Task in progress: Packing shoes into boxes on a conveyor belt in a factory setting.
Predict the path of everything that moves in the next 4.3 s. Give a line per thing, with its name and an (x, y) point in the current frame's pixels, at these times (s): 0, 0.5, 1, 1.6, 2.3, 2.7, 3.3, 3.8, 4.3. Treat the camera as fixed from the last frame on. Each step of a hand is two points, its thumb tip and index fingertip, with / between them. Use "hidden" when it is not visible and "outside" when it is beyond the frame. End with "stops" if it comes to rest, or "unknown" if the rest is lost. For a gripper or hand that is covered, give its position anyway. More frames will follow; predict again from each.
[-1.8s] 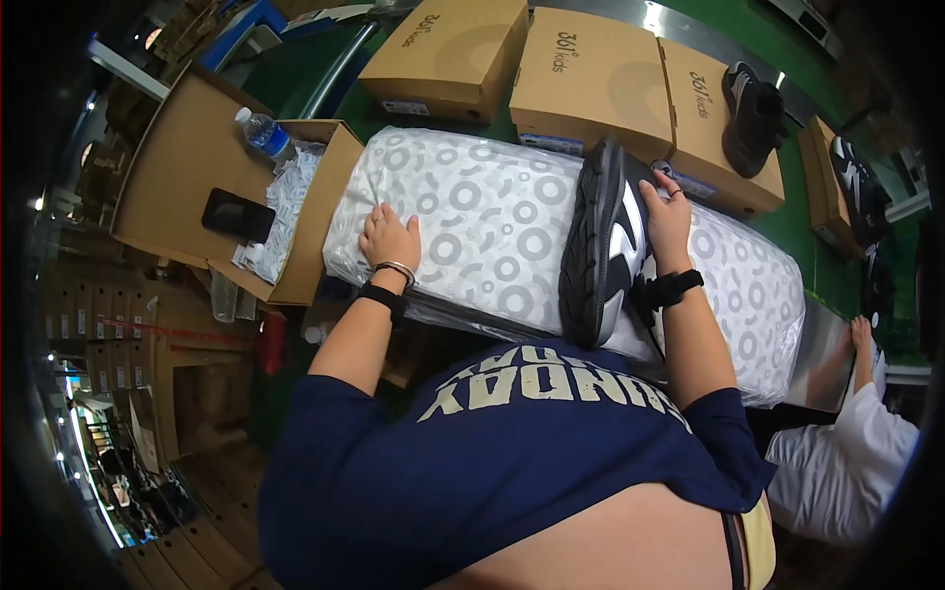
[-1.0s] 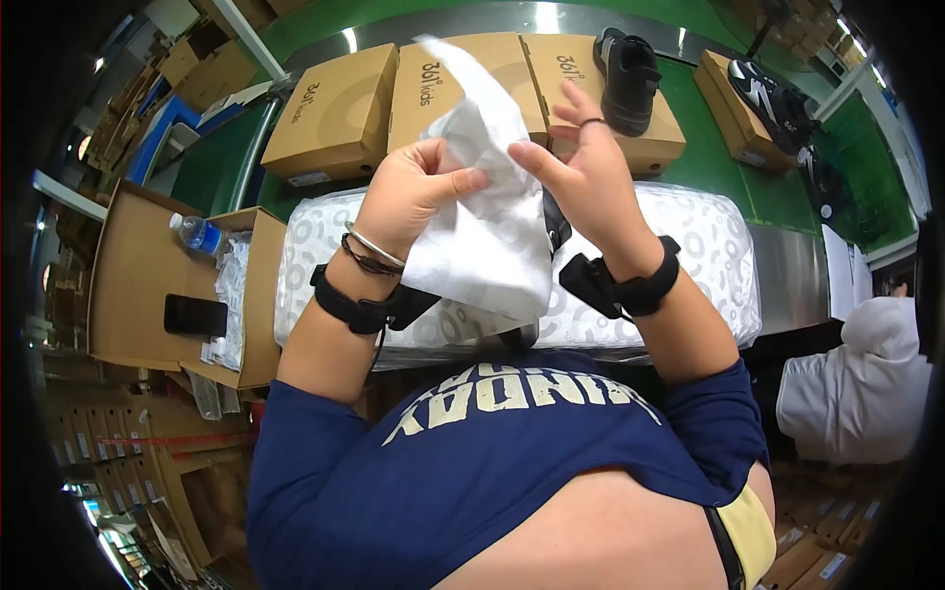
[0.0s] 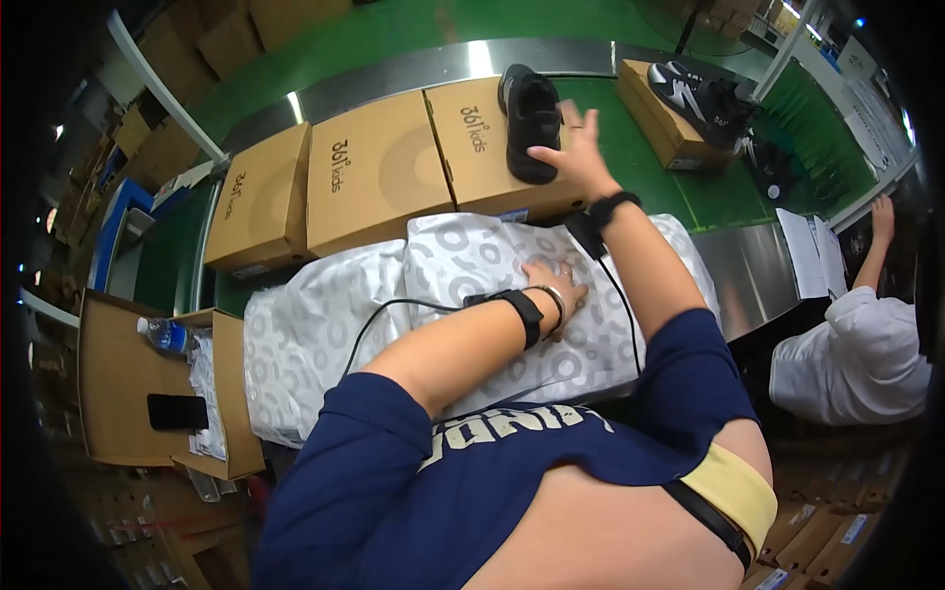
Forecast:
black and white sneaker: (530, 122) (589, 230) (555, 299) (555, 299) hidden hidden hidden (522, 169) hidden
patterned tissue paper sheet: (495, 288) (473, 276) (457, 307) (463, 297) (521, 305) (512, 301) (519, 294) (476, 112) (458, 132)
brown cardboard shoebox: (376, 170) (376, 170) (376, 170) (363, 167) (332, 146) stops
brown cardboard shoebox: (499, 147) (499, 147) (499, 147) (499, 147) (499, 147) (481, 128) (495, 123) (495, 123) (457, 136)
left hand: (556, 340)/(580, 288) (555, 329)/(579, 288) (373, 305)/(358, 271) (361, 211)/(352, 182) (477, 236)/(465, 196) (456, 215)/(404, 169) (481, 326)/(421, 274) (422, 119)/(408, 114) (398, 184)/(394, 151)
right hand: (542, 149)/(570, 109) (648, 211)/(620, 188) (637, 312)/(643, 295) (674, 298)/(671, 294) (634, 118)/(640, 96) (534, 170)/(545, 130) (581, 327)/(577, 281) (512, 125)/(514, 122) (492, 200)/(506, 189)

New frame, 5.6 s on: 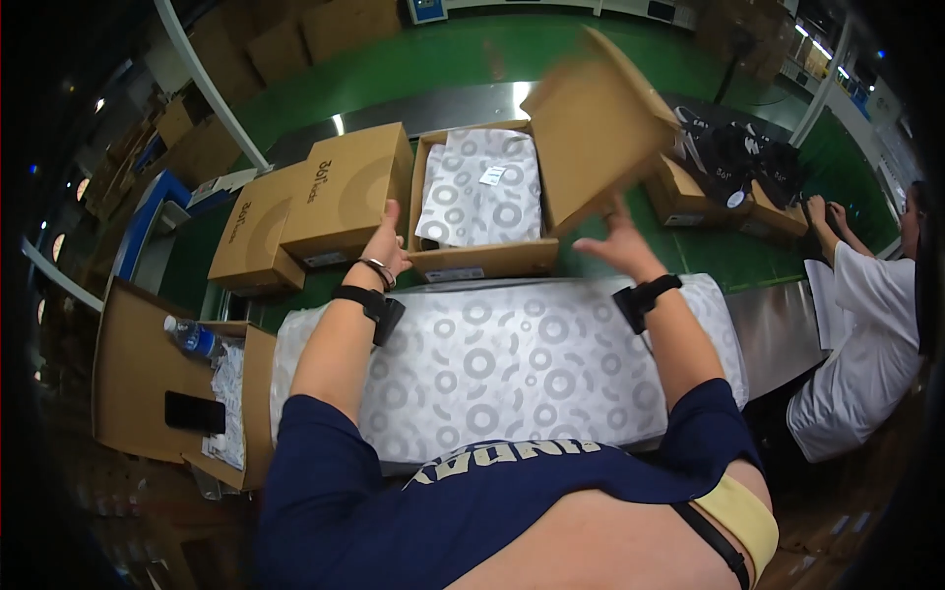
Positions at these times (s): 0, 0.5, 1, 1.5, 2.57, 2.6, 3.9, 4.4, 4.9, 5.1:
black and white sneaker: (710, 156) (710, 156) (710, 156) (576, 167) (455, 363) (455, 368) (446, 378) hidden hidden hidden
black and white sneaker: (731, 145) (731, 145) (731, 145) (619, 160) (519, 210) (519, 210) (519, 210) (519, 210) (564, 207) (563, 346)
patterned tissue paper sheet: (509, 366) (509, 366) (509, 366) (509, 366) (509, 366) (385, 372) (374, 377) (528, 355) (529, 361) (488, 367)
brown cardboard shoebox: (487, 206) (494, 179) (380, 166) (258, 206) hidden hidden hidden hidden hidden hidden
brown cardboard shoebox: (687, 192) (658, 168) (515, 207) stops
left hand: (392, 195)/(393, 207) (490, 232)/(477, 194) (433, 210)/(419, 199) (531, 169)/(520, 138) (331, 361)/(324, 353) (322, 370)/(309, 363) (312, 382)/(297, 364) (497, 389)/(511, 347) (500, 384)/(513, 345) (494, 366)/(501, 325)
right hand: (579, 251)/(592, 208) (675, 190)/(695, 210) (571, 265)/(575, 251) (629, 137)/(614, 130) (464, 289)/(469, 268) (465, 294)/(470, 271) (468, 339)/(475, 297) (615, 318)/(629, 296) (562, 220)/(579, 201) (554, 421)/(557, 416)

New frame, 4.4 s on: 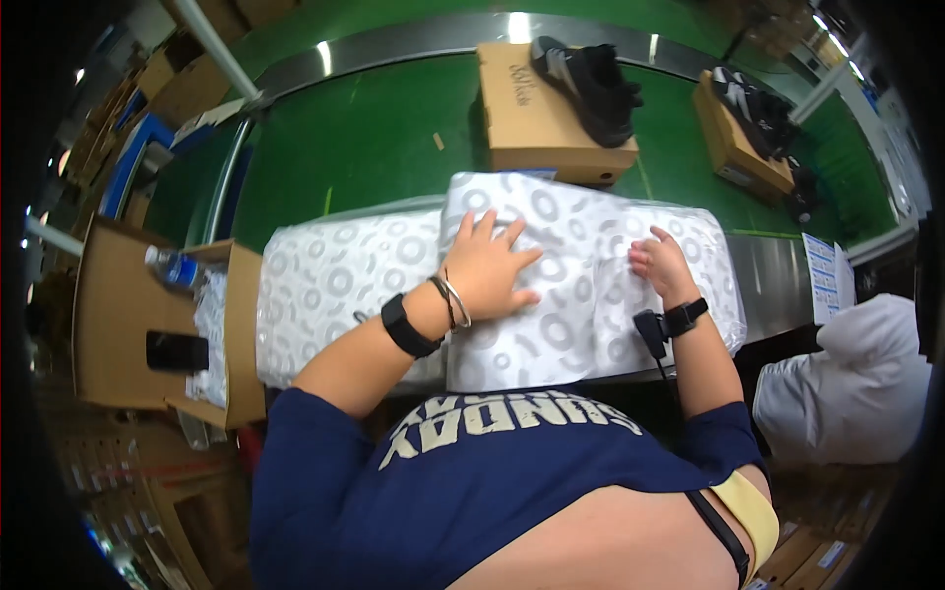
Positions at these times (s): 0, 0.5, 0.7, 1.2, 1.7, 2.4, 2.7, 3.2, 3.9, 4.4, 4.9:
black and white sneaker: (588, 88) (610, 111) (609, 246) (583, 291) (583, 291) hidden hidden hidden hidden hidden hidden
patterned tissue paper sheet: (539, 280) (542, 284) (500, 289) (479, 277) (550, 271) (540, 276) (540, 276) (540, 276) (523, 268) (534, 109) (496, 74)
brown cardboard shoebox: (549, 118) (549, 118) (549, 118) (549, 118) (549, 118) (531, 103) (545, 108) (572, 133) stops
left hand: (538, 291)/(553, 246) (530, 294)/(542, 254) (522, 276)/(530, 233) (522, 283)/(526, 235) (530, 243)/(526, 199) (454, 129)/(468, 149) (475, 156)/(479, 164) (473, 195)/(458, 160) (457, 262)/(447, 222) (451, 121)/(460, 111) (307, 153)/(317, 147)
right hand: (639, 237)/(649, 220) (605, 125)/(619, 111) (598, 326)/(602, 320) (701, 321)/(702, 316) (594, 377)/(593, 377) (570, 169)/(579, 115) (645, 143)/(642, 149) (614, 305)/(625, 278) (576, 311)/(589, 272) (596, 150)/(589, 123) (540, 197)/(536, 176)

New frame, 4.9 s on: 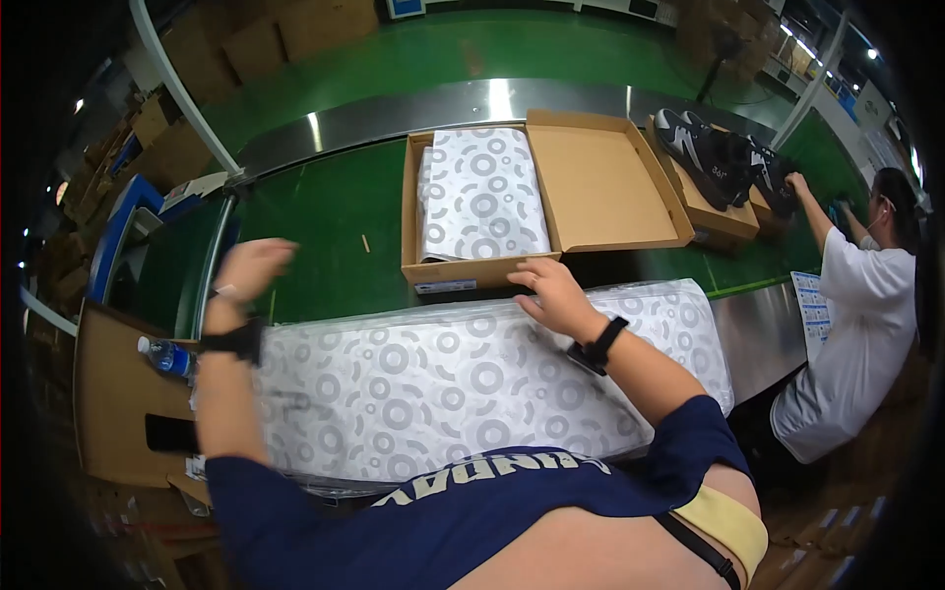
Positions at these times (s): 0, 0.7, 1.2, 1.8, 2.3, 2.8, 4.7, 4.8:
black and white sneaker: (697, 158) (697, 158) (697, 158) (697, 158) (697, 158) (526, 190) hidden hidden
black and white sneaker: (721, 149) (721, 149) (721, 149) (721, 149) (721, 149) (582, 171) (525, 239) (525, 239)
patterned tissue paper sheet: (480, 383) (480, 383) (480, 383) (480, 383) (480, 383) (480, 383) (469, 315) (533, 365)
brown cardboard shoebox: (484, 214) (484, 214) (452, 219) (474, 201) (442, 176) (241, 203) hidden hidden
brown cardboard shoebox: (712, 209) (712, 209) (712, 209) (689, 190) (627, 218) (522, 214) stops
left hand: (282, 259)/(291, 250) (187, 369)/(187, 370) (372, 233)/(350, 219) (406, 225)/(369, 193) (478, 240)/(465, 217) (542, 146)/(529, 120) (528, 441)/(540, 398) (513, 415)/(523, 366)
right hand: (523, 295)/(517, 273) (600, 311)/(599, 301) (572, 273)/(584, 239) (626, 203)/(653, 201) (593, 239)/(614, 233) (581, 124)/(574, 118) (519, 290)/(495, 254) (594, 337)/(580, 310)

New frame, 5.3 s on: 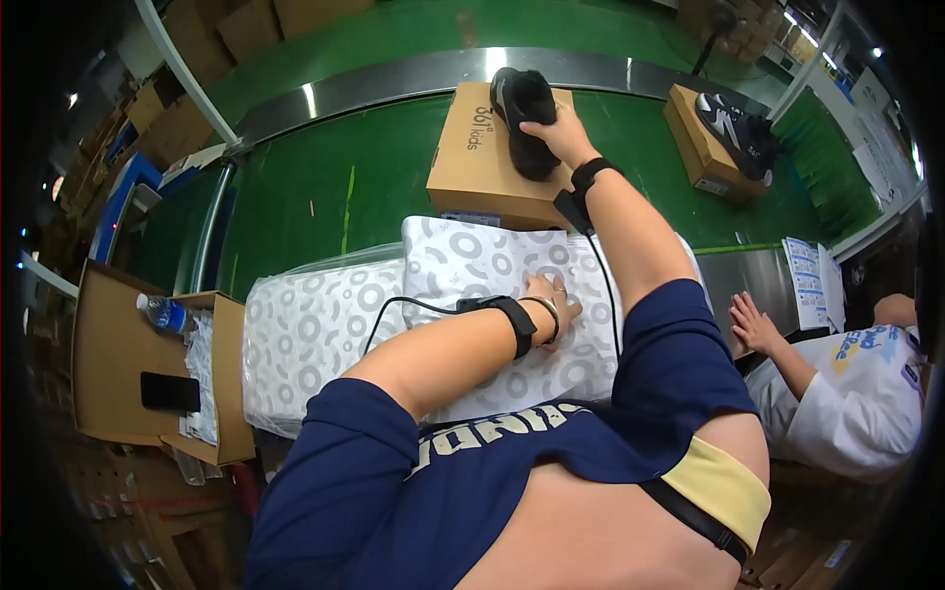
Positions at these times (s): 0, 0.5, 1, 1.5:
black and white sneaker: (527, 121) (552, 277) (547, 324) (547, 324)
patterned tissue paper sheet: (495, 280) (451, 275) (437, 305) (533, 277)
left hand: (545, 345)/(573, 304) (546, 385)/(568, 376) (434, 309)/(447, 283) (466, 207)/(444, 212)
right hand: (523, 132)/(532, 113) (561, 357)/(562, 343) (660, 317)/(668, 306) (492, 410)/(487, 403)

